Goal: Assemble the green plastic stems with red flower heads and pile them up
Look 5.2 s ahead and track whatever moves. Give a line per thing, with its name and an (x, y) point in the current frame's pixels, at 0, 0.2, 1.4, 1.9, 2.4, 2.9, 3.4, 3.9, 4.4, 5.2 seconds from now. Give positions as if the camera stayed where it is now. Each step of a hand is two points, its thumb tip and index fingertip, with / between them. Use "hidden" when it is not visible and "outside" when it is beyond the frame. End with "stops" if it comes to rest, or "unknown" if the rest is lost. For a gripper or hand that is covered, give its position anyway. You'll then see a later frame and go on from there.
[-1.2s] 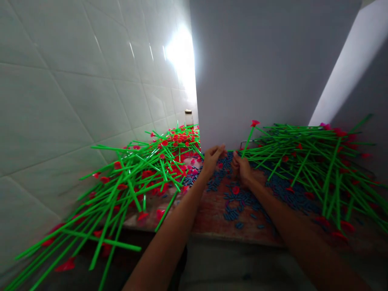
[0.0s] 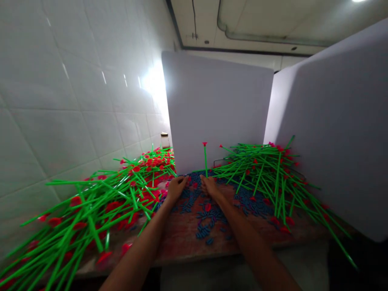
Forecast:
green plastic stem with red flower head: hidden hidden hidden hidden hidden (183, 172) (184, 183) stops
left hand: (189, 178)/(186, 187) (190, 178)/(187, 187) (191, 185)/(193, 183) (172, 185)/(173, 179) (167, 186)/(169, 182) (191, 185)/(196, 173) (198, 181)/(200, 179) (198, 181)/(201, 180) stops
right hand: (198, 176)/(204, 185) (201, 176)/(205, 182) (203, 191)/(204, 192) (209, 185)/(210, 189) (207, 188)/(209, 191) (206, 184)/(207, 188) (209, 177)/(207, 177) (208, 178)/(207, 178) (212, 174)/(211, 176) (209, 177)/(210, 178)

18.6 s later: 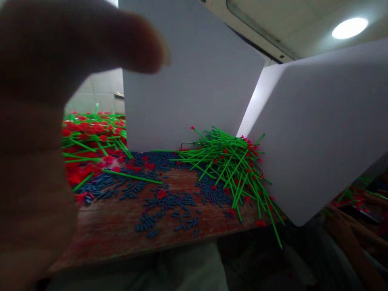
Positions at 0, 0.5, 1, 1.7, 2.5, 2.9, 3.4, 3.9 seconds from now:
green plastic stem with red flower head: (132, 176) (132, 176) (132, 176) (143, 169) (174, 148) (196, 148) (180, 150) (167, 139)

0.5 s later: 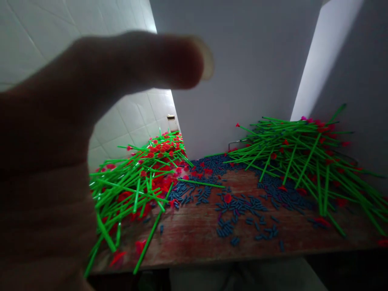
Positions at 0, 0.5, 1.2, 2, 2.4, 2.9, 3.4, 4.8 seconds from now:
green plastic stem with red flower head: (201, 184) (201, 184) (206, 172) (227, 147) (252, 143) (235, 148) (219, 140) hidden

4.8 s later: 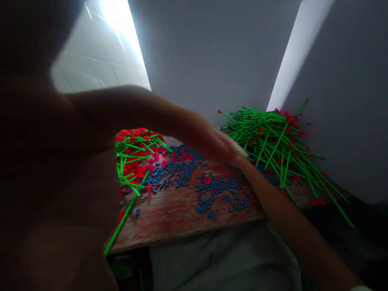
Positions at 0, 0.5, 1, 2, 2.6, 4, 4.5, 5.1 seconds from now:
green plastic stem with red flower head: hidden hidden hidden (173, 156) (176, 155) (176, 158) (180, 152) (184, 146)
right hand: (214, 145)/(214, 148) (206, 159)/(207, 160) (201, 166)/(201, 165) (204, 156)/(204, 159) (206, 151)/(203, 151) unknown

